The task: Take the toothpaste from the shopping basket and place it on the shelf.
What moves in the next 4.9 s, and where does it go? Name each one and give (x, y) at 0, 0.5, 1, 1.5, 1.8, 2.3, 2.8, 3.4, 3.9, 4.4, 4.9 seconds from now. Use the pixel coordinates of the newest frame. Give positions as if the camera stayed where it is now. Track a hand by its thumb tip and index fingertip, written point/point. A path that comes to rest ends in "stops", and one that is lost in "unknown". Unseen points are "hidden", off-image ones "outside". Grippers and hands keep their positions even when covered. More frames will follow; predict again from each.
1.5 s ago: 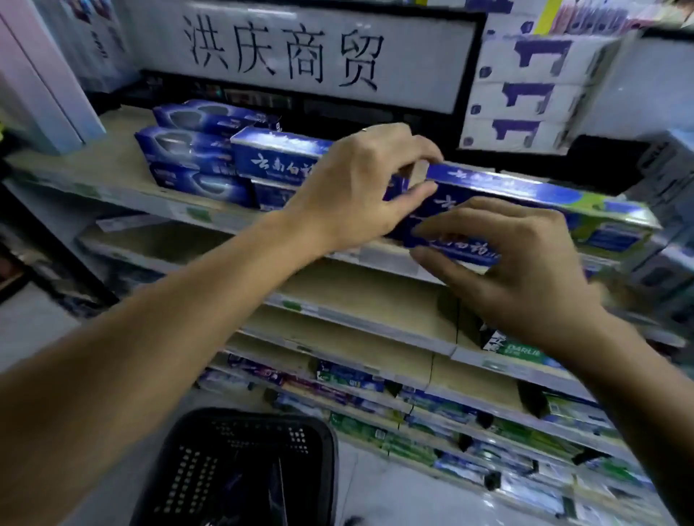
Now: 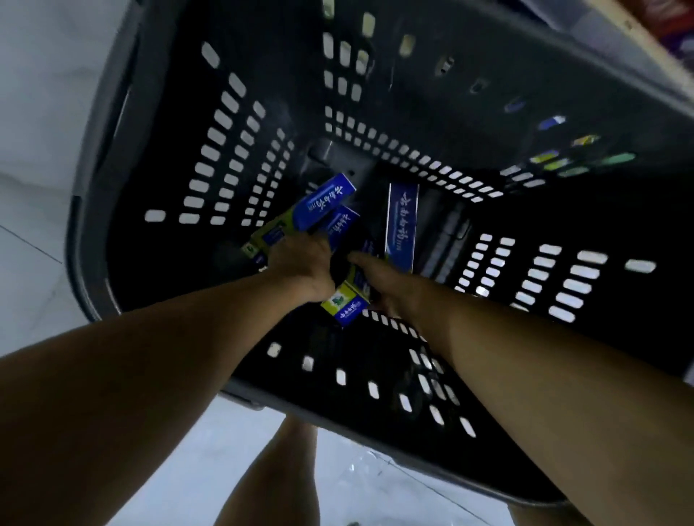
blue and green toothpaste box: (351, 295) (418, 275) hidden hidden hidden hidden hidden hidden hidden hidden hidden
blue and green toothpaste box: (334, 233) (331, 270) hidden hidden hidden hidden hidden hidden hidden hidden hidden
left hand: (322, 278)/(318, 245) (338, 302)/(326, 276) unknown
right hand: (340, 256)/(337, 267) (384, 276)/(407, 243) unknown

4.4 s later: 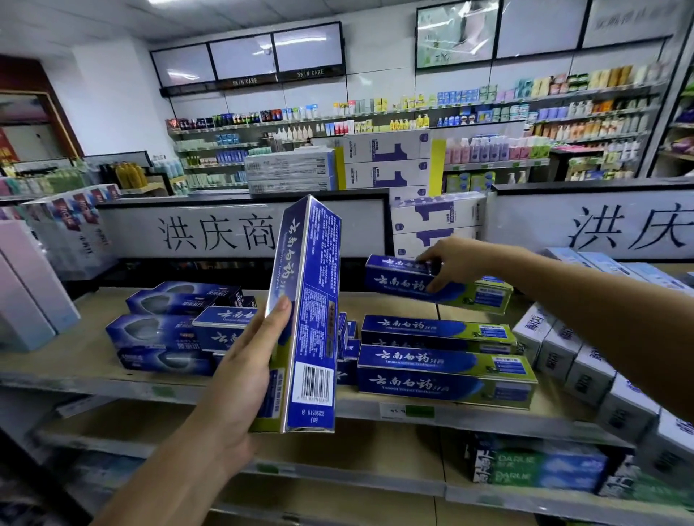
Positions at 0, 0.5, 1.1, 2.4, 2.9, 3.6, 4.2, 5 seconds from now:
blue and green toothpaste box: (437, 284) (440, 311) (423, 319) (423, 319) hidden hidden hidden hidden
blue and green toothpaste box: (303, 314) (295, 318) (345, 308) (444, 281) (458, 327) (451, 340) (456, 332) (461, 338)
left hand: (297, 301)/(312, 295) (285, 307)/(303, 303) (340, 299)/(342, 301) (379, 238)/(338, 207) (404, 332)/(408, 298) (393, 360)/(407, 302) (392, 334)/(406, 292) (391, 370)/(408, 300)
right hand: (425, 288)/(414, 263) (411, 312)/(402, 298) (398, 334)/(392, 303) (446, 262)/(420, 258) (459, 317)/(425, 309) (466, 371)/(420, 310) (472, 309)/(454, 310) (469, 350)/(445, 317)

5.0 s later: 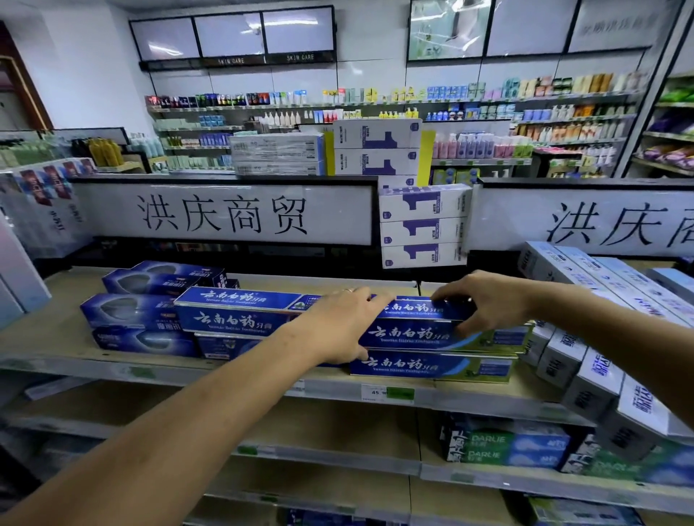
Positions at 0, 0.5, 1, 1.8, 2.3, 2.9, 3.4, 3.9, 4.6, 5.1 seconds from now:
blue and green toothpaste box: hidden hidden hidden outside outside outside (143, 467) (266, 262) (426, 226) (446, 212)
blue and green toothpaste box: hidden hidden hidden outside outside outside (77, 518) (224, 315) (341, 234) (299, 247)
left hand: (374, 352)/(393, 285) (370, 348)/(388, 287) (347, 341)/(353, 305) outside unknown
right hand: (450, 334)/(428, 303) (438, 350)/(421, 303) (361, 348)/(339, 296) outside outside outside outside/(179, 445) (289, 344)/(314, 234) (416, 200)/(405, 217) (449, 171)/(416, 206)

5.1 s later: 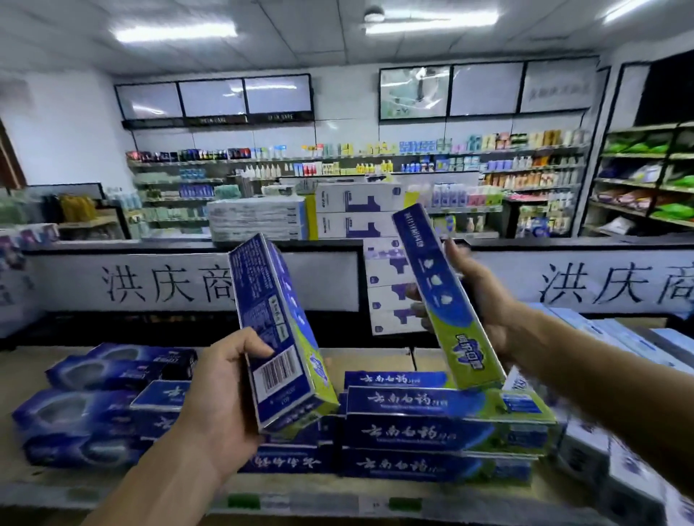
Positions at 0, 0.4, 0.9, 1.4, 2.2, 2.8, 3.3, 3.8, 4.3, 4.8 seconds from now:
blue and green toothpaste box: (447, 298) (458, 278) (442, 268) (433, 269) (428, 364) (434, 371) stops
blue and green toothpaste box: (282, 334) (307, 313) (316, 331) (324, 333) (292, 344) (349, 326) (422, 258) (432, 298) (402, 264) (431, 292)
left hand: (274, 351)/(305, 331) (307, 341)/(339, 321) (316, 354)/(348, 339) (327, 356)/(360, 345) (299, 363)/(323, 342) (366, 352)/(371, 342) (460, 290)/(447, 278) (377, 283)/(367, 265) (343, 264)/(358, 278) (379, 273)/(381, 271)
right hand: (444, 250)/(408, 281) (437, 235)/(398, 261) (434, 226)/(413, 237) (443, 231)/(439, 237) (365, 371)/(359, 343) (398, 297)/(393, 311) (449, 281)/(424, 235) (443, 305)/(419, 272) (435, 296)/(413, 273) (433, 275)/(409, 249)

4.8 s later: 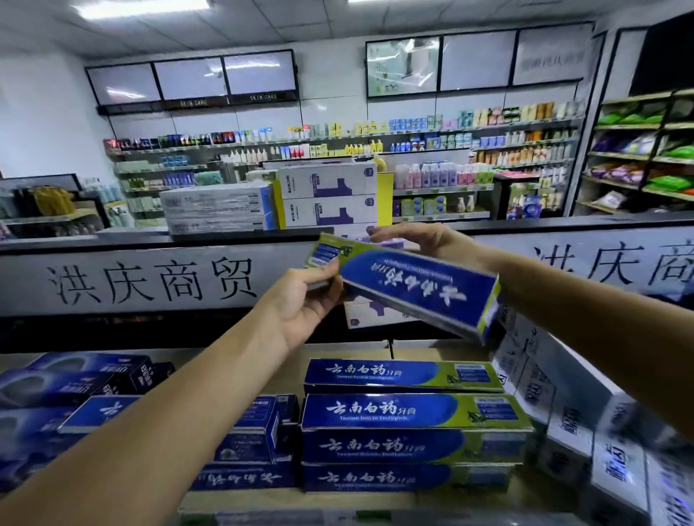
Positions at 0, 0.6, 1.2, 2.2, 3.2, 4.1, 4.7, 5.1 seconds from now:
blue and green toothpaste box: (403, 285) (373, 255) (373, 310) (384, 351) (395, 348) stops
left hand: (340, 268)/(345, 265) (386, 293)/(365, 265) (328, 335)/(347, 287) (344, 347)/(341, 342) (359, 336)/(354, 332) (256, 450)/(265, 371) (364, 336)/(343, 326) (380, 352)/(370, 327)
right hand: (402, 268)/(375, 239) (388, 268)/(376, 223) (425, 316)/(414, 272) (424, 351)/(420, 339) (421, 340)/(408, 330) (369, 458)/(346, 370) (426, 353)/(435, 330) (407, 366)/(416, 332)

